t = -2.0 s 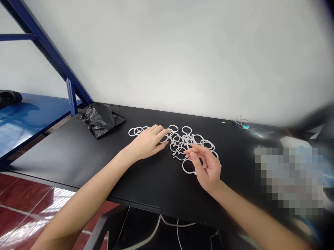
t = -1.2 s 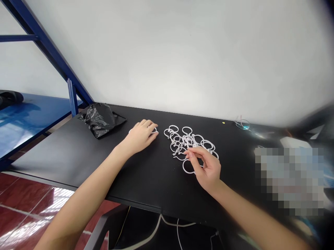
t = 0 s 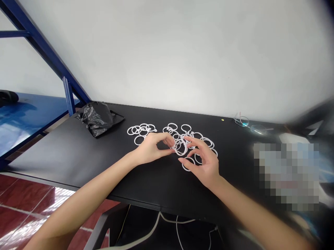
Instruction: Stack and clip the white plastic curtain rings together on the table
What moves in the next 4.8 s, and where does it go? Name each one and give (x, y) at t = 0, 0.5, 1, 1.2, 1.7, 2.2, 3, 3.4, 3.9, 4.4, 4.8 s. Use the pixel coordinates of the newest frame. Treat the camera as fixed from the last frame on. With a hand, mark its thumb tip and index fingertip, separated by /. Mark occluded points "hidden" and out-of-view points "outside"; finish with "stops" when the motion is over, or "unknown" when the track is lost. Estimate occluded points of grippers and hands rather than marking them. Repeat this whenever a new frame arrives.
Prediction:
white curtain ring: (180, 147) (182, 151) (183, 148) (158, 131) (135, 130) (136, 130) (136, 130) (136, 130) hidden hidden hidden
white curtain ring: (188, 164) (188, 164) (188, 164) (188, 164) (177, 167) (176, 153) (170, 157) (169, 156) (143, 133) hidden hidden
left hand: (175, 151)/(174, 147) (177, 157)/(169, 154) (175, 153)/(174, 152) (153, 136)/(153, 137) (140, 129)/(138, 130) (178, 146)/(183, 145) (177, 169)/(175, 154) (183, 174)/(168, 155) (153, 136)/(141, 136) (164, 137)/(160, 132) (172, 152)/(170, 150)
right hand: (181, 157)/(185, 140) (180, 158)/(181, 146) (183, 155)/(185, 143) (183, 152)/(184, 148) (172, 178)/(168, 170) (181, 164)/(174, 165) (181, 163)/(175, 163) (179, 161)/(175, 157) (182, 152)/(176, 152) (181, 152)/(177, 153) (177, 158)/(175, 157)

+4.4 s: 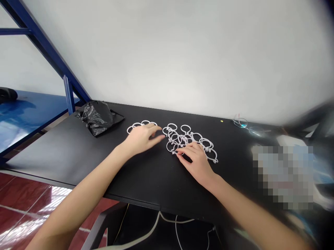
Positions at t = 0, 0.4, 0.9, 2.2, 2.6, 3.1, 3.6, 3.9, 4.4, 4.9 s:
white curtain ring: hidden (178, 150) (173, 149) (179, 149) (176, 150) (130, 141) (128, 144) stops
white curtain ring: hidden hidden hidden hidden hidden (173, 149) (179, 145) (177, 149) (173, 151) (170, 157)
left hand: (164, 137)/(160, 132) (171, 152)/(169, 151) (173, 152)/(167, 151) (179, 159)/(186, 142) (180, 160)/(187, 149) (142, 134)/(144, 127) (169, 138)/(171, 134) (180, 145)/(181, 151) (175, 143)/(178, 148) (177, 162)/(174, 159)
right hand: (180, 153)/(176, 153) (176, 158)/(175, 157) (177, 160)/(174, 159) (184, 155)/(183, 152) (184, 153)/(181, 154) (176, 159)/(171, 154) (183, 153)/(179, 155) (184, 155)/(181, 152) (184, 154)/(183, 148) (179, 162)/(175, 163)

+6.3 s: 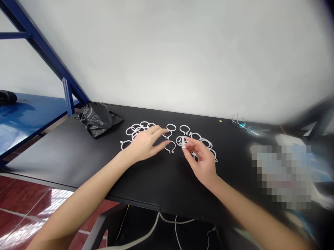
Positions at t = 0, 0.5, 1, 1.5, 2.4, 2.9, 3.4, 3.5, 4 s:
white curtain ring: (184, 143) (177, 151) (169, 145) (141, 135) hidden hidden hidden hidden hidden
white curtain ring: (170, 147) (170, 149) (170, 151) (170, 154) (170, 156) (157, 138) (143, 126) (144, 124) hidden
white curtain ring: (171, 127) (171, 127) (171, 127) (171, 127) (171, 127) (171, 127) (171, 127) (171, 127) (174, 133)
left hand: (167, 142)/(167, 132) (179, 160)/(183, 144) (170, 151)/(174, 139) (148, 140)/(145, 132) (174, 157)/(171, 161) (164, 139)/(159, 144) (148, 123)/(146, 129) (150, 122)/(150, 126) (165, 135)/(173, 136)
right hand: (185, 150)/(184, 140) (183, 154)/(179, 150) (183, 153)/(179, 141) (172, 163)/(167, 153) (176, 162)/(172, 163) (179, 159)/(175, 150) (184, 155)/(179, 153) (185, 156)/(179, 154) (189, 151)/(182, 150)

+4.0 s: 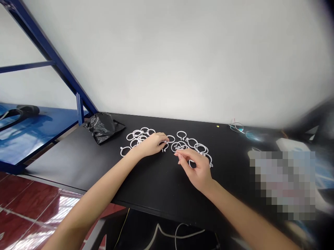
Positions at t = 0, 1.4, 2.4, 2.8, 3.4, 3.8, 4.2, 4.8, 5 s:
white curtain ring: (170, 139) (168, 155) (143, 134) hidden hidden hidden hidden hidden hidden
white curtain ring: (164, 145) (164, 145) (164, 145) (162, 149) (166, 157) (165, 153) (166, 156) (164, 157) (167, 152)
left hand: (162, 141)/(169, 142) (173, 158)/(170, 157) (152, 138)/(148, 136) (159, 153)/(169, 149) (172, 153)/(174, 154) (171, 146)/(175, 149) (174, 152)/(175, 150) (173, 162)/(172, 156) (173, 155)/(173, 148)
right hand: (180, 155)/(173, 154) (173, 160)/(172, 159) (178, 153)/(178, 147) (178, 152)/(177, 149) (173, 159)/(171, 155) (173, 158)/(172, 155) (174, 158)/(171, 157) (174, 160)/(171, 161) (179, 155)/(177, 151)

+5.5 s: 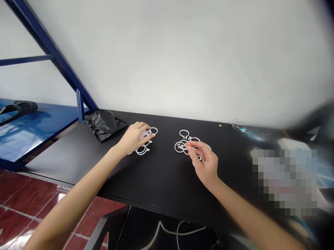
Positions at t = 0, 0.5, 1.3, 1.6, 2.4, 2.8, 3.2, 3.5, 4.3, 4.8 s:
white curtain ring: (180, 147) (178, 147) (175, 148) (153, 135) (151, 136) (151, 136) (151, 136) (151, 136) (151, 136) hidden
white curtain ring: hidden hidden hidden (181, 147) (181, 148) (179, 144) (180, 149) (179, 150) (177, 150) (153, 144)
left hand: (155, 136)/(153, 131) (180, 154)/(179, 150) (180, 155)/(182, 147) (158, 140)/(159, 132) (178, 151)/(179, 150) (176, 146)/(177, 146) (180, 152)/(184, 148) (184, 159)/(186, 144) (182, 156)/(186, 149) (157, 149)/(158, 139)
right hand: (189, 148)/(188, 145) (194, 144)/(191, 143) (185, 150)/(184, 153) (188, 146)/(186, 142) (193, 144)/(189, 143) (191, 145)/(188, 143) (182, 152)/(179, 146) (185, 151)/(183, 143) (184, 151)/(181, 149) (180, 156)/(178, 150)

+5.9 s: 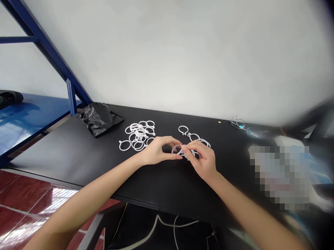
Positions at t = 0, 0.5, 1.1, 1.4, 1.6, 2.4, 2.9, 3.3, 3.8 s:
white curtain ring: (177, 149) (158, 133) stops
white curtain ring: hidden (189, 149) (186, 144) (188, 144) (191, 142) (185, 144) (186, 141) (194, 139) hidden
white curtain ring: hidden hidden hidden (182, 150) (185, 150) (176, 142) (169, 135) (179, 158) (179, 146)
left hand: (182, 159)/(183, 147) (162, 136)/(162, 129) (170, 142)/(169, 132) (183, 158)/(185, 146) (183, 155)/(183, 155) (176, 135)/(171, 152) (166, 128)/(172, 140) (184, 152)/(181, 160) (178, 141)/(182, 138)
right hand: (185, 148)/(182, 152) (185, 149)/(185, 143) (182, 149)/(184, 136) (183, 148)/(187, 138) (186, 146)/(192, 138) (187, 144)/(189, 143) (186, 144)/(189, 145) (191, 140)/(192, 141) (181, 153)/(174, 152)

